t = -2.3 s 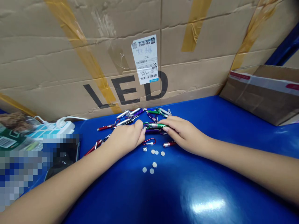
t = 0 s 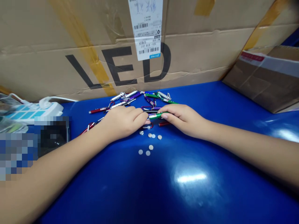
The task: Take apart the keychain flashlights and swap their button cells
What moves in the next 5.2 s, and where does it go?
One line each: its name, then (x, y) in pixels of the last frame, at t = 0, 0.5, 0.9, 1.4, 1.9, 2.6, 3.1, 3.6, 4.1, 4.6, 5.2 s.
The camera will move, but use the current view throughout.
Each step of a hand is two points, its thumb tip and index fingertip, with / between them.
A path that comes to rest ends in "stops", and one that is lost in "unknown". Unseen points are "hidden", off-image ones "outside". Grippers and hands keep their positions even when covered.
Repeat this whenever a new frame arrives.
green keychain flashlight: (157, 116) (157, 117) (157, 122) (158, 125) (157, 127) (158, 122) (159, 128) (160, 130) (162, 128) (167, 126) (163, 132)
green carabiner clip: hidden hidden hidden hidden hidden (131, 110) (134, 114) (136, 118) (136, 118) hidden hidden
silver flashlight end cap: (149, 117) (150, 118) (149, 123) hidden hidden hidden hidden hidden hidden hidden hidden
left hand: (148, 120)/(140, 118) (150, 120)/(141, 121) (148, 124)/(141, 124) (148, 123)/(139, 130) (149, 125)/(142, 134) (152, 116)/(142, 134) (145, 123)/(135, 135) (142, 131)/(132, 138) (143, 131)/(132, 138) (148, 130)/(152, 130) (148, 132)/(150, 133)
right hand: (161, 114)/(157, 118) (161, 114)/(157, 119) (161, 119)/(155, 120) (158, 125)/(156, 129) (156, 128)/(160, 129) (160, 124)/(163, 124) (157, 131)/(158, 129) (161, 130)/(163, 130) (163, 128)/(163, 127) (164, 127)/(161, 127) (163, 131)/(159, 132)

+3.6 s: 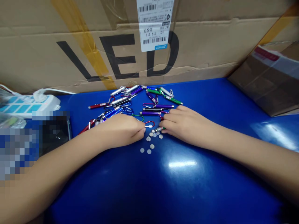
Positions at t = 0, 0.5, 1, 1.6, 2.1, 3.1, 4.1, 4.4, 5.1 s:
green keychain flashlight: (161, 129) (163, 127) (169, 126) (165, 130) (168, 130) (171, 140) stops
purple keychain flashlight: (151, 114) (151, 114) (151, 114) (151, 114) (151, 114) (151, 114) (151, 114) (151, 114) (156, 104)
purple carabiner clip: hidden hidden hidden hidden hidden (166, 114) hidden hidden (164, 107)
left hand: (144, 130)/(134, 136) (145, 130)/(134, 136) (150, 130)/(154, 129) (150, 131)/(151, 131) (153, 130)/(156, 130) (145, 122)/(145, 123) (136, 120)/(137, 118) (139, 120)/(139, 121) (147, 108)/(147, 105)
right hand: (162, 130)/(164, 128) (164, 127)/(164, 126) (166, 127)/(163, 127) (164, 130)/(160, 131) (165, 130)/(163, 132) (173, 134)/(173, 142) (169, 119)/(168, 116) (170, 120)/(168, 119) (168, 111)/(163, 99)

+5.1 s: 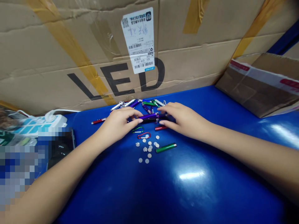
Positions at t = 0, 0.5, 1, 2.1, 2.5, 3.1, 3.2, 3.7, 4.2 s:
purple keychain flashlight: (149, 117) (154, 123) (144, 128) (150, 135) (152, 133) (150, 128) (151, 129) (154, 128) (152, 129)
purple carabiner clip: (158, 118) (159, 126) (153, 127) (157, 126) (153, 124) (168, 133) hidden hidden hidden
left hand: (142, 120)/(143, 117) (147, 129)/(146, 124) (149, 127)/(149, 125) (153, 137)/(154, 133) (152, 136)/(144, 142) (150, 132)/(154, 123) (152, 135)/(154, 127) (147, 134)/(151, 127) (149, 133)/(153, 128)
right hand: (162, 121)/(156, 111) (157, 127)/(157, 129) (154, 133)/(156, 138) (159, 130)/(163, 128) (154, 126)/(158, 131) (168, 134)/(173, 131) (162, 130)/(169, 131) (158, 126)/(170, 137) (158, 126)/(168, 136)

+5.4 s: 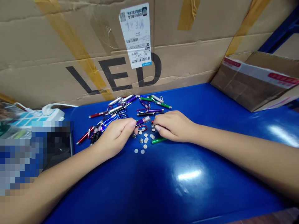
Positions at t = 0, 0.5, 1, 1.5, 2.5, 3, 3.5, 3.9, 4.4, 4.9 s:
green keychain flashlight: (159, 141) (159, 141) (159, 141) (159, 141) (159, 141) (159, 141) (159, 141) (159, 141) (155, 134) (154, 130)
left hand: (135, 121)/(136, 135) (138, 126)/(138, 130) (139, 128)/(140, 130) (140, 130)/(140, 130) (137, 124)/(139, 122) (137, 123)/(138, 121) (137, 123)/(139, 122) (136, 127)/(140, 125) (139, 134)/(142, 130) (146, 141)/(147, 140)
right hand: (156, 126)/(159, 129) (159, 123)/(163, 124) (159, 124)/(161, 124) (151, 132)/(151, 128) (155, 128)/(153, 127) (150, 125)/(148, 126) (150, 128)/(148, 129) (152, 131)/(156, 129) (153, 140)/(156, 133) (152, 137)/(153, 130)

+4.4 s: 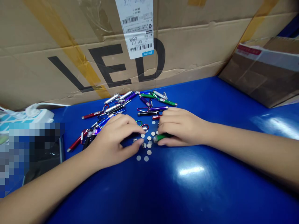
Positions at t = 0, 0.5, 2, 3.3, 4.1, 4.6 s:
green keychain flashlight: (161, 138) (159, 133) (159, 128) (156, 139) (155, 133) (156, 135)
left hand: (141, 138)/(145, 134) (149, 146)/(151, 144) (152, 153)/(155, 146) (148, 141)/(148, 144) (147, 133)/(148, 134) (142, 137)/(152, 137)
right hand: (159, 146)/(161, 135) (157, 142)/(158, 132) (158, 137)/(155, 131) (154, 147)/(152, 141) (153, 140)/(152, 135) (154, 144)/(151, 138)

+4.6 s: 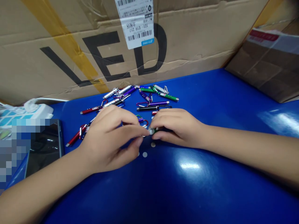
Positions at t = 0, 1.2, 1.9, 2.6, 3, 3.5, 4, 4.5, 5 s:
green keychain flashlight: (154, 131) (155, 122) (154, 126) (155, 130) (155, 124) (155, 118) (154, 121) (154, 123) (154, 120)
silver button cell: hidden hidden (161, 138) (161, 138) (161, 138) (162, 139) (151, 125) (152, 124) (151, 120)
left hand: (140, 133)/(150, 133) (150, 145)/(153, 142) (148, 134)/(149, 131) (150, 134)/(153, 124) (142, 156)/(146, 151) (160, 142)/(162, 136) (146, 128)/(150, 128) (139, 126)/(146, 124) (139, 138)/(142, 138)
right hand: (152, 140)/(150, 134) (155, 129)/(153, 124) (154, 134)/(152, 126) (154, 138)/(150, 130) (155, 132)/(153, 125) (155, 124)/(153, 122) (155, 128)/(153, 123) (153, 130)/(153, 125) (153, 127)/(152, 124)

